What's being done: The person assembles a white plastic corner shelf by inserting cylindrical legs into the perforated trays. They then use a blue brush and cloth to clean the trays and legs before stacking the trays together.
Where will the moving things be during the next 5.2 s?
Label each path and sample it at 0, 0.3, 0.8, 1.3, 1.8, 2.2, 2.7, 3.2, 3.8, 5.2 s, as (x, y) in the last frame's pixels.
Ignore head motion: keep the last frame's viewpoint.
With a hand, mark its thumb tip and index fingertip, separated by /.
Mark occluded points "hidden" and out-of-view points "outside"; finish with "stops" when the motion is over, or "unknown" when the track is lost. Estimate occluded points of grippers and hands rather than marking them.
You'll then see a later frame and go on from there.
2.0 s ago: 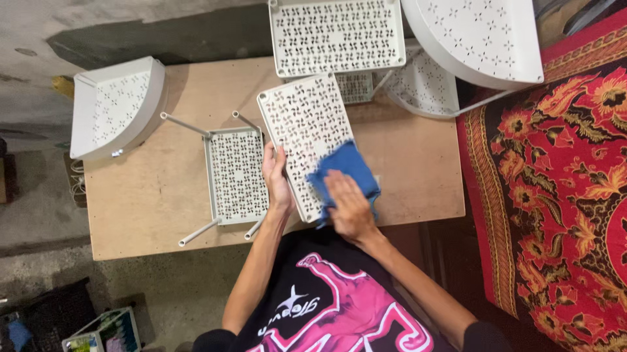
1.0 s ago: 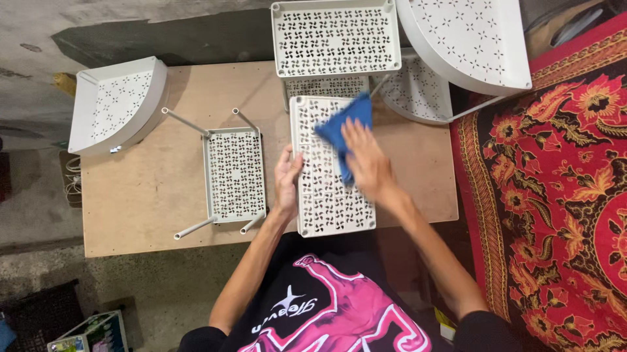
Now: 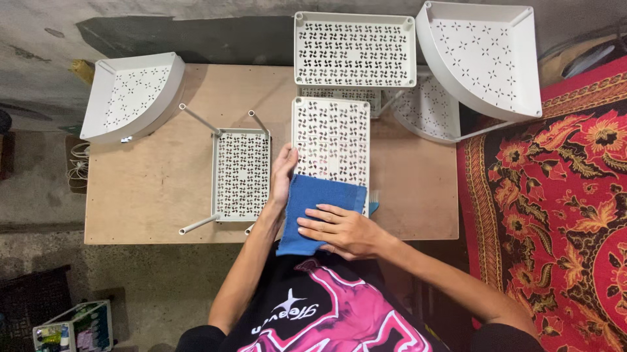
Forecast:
white perforated rectangular tray: (331, 166) (343, 174) (317, 166) (300, 208) (267, 107) (252, 157) (257, 153) (262, 148) (251, 154) (252, 128)
blue cloth: (319, 212) (333, 123) (377, 209) (430, 171) stops
left hand: (293, 146)/(303, 145) (305, 156)/(313, 151) (286, 159)/(291, 155) (299, 203)/(293, 193) (246, 212)/(242, 173) (212, 245)/(187, 219) (223, 227)/(208, 215) (211, 227)/(203, 212) (215, 210)/(227, 205) (221, 183)/(233, 177)
right hand: (323, 245)/(301, 227) (323, 146)/(311, 119) (382, 197)/(382, 208) (386, 166)/(389, 151) (289, 153)/(299, 115) (274, 168)/(274, 149) (274, 165)/(274, 152) (276, 162)/(279, 147) (284, 162)/(281, 155) (300, 175)/(298, 158)

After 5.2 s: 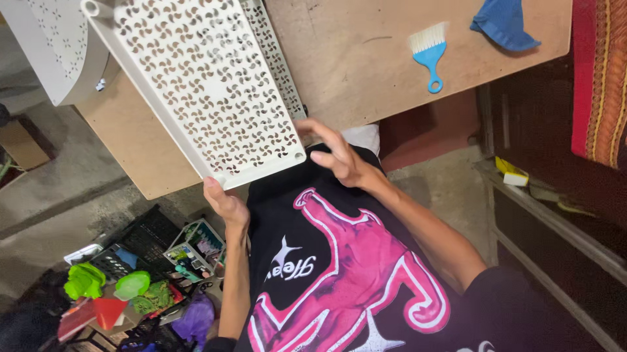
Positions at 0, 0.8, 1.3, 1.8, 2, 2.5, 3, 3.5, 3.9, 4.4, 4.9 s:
white perforated rectangular tray: (208, 88) (224, 86) (186, 116) (192, 121) (198, 114) (201, 106) (198, 109) (236, 111) (256, 102) (233, 94) (232, 89)
left hand: (204, 182)/(219, 157) (188, 151)/(206, 153) (181, 178)/(185, 165) (129, 73)/(74, 43) (113, 47)/(88, 23) (116, 32)/(99, 12) (98, 20)/(109, 5) (115, 26)/(105, 2) outside outside outside
right hand: (307, 157)/(297, 126) (294, 135)/(290, 116) (231, 93)/(229, 42) (63, 44)/(87, 24) (73, 24)/(103, 12) (77, 15)/(107, 5) (78, 23)/(90, 16) outside (263, 10)/outside outside outside

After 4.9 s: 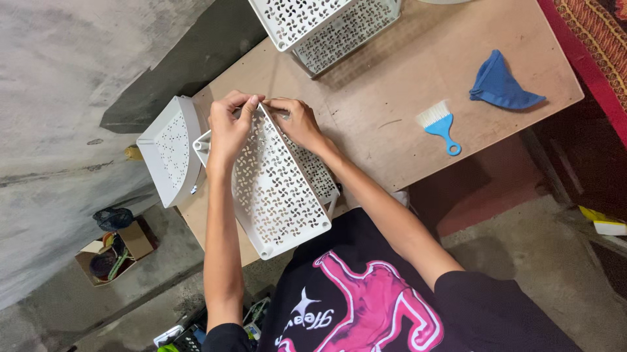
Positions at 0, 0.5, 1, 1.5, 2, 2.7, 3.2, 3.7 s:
white perforated rectangular tray: (266, 180) (263, 172) (267, 162) (237, 173) (241, 171) (210, 133) (170, 85) (181, 40)
white perforated tray with four legs: (315, 173) hidden hidden hidden hidden (286, 146) (260, 100) (265, 67)
left hand: (258, 98)/(259, 96) (201, 104)/(200, 111) (191, 98)/(205, 124) (234, 208)/(204, 190) (234, 210)/(209, 194) (202, 161)/(152, 133) (191, 143)/(157, 129) (205, 109)/(167, 91)
right hand: (269, 115)/(266, 102) (234, 79)/(256, 94) (242, 72)/(268, 83) (254, 149)/(254, 109) (267, 202)/(277, 153) (240, 123)/(206, 87) (238, 100)/(214, 93) (264, 39)/(233, 37)

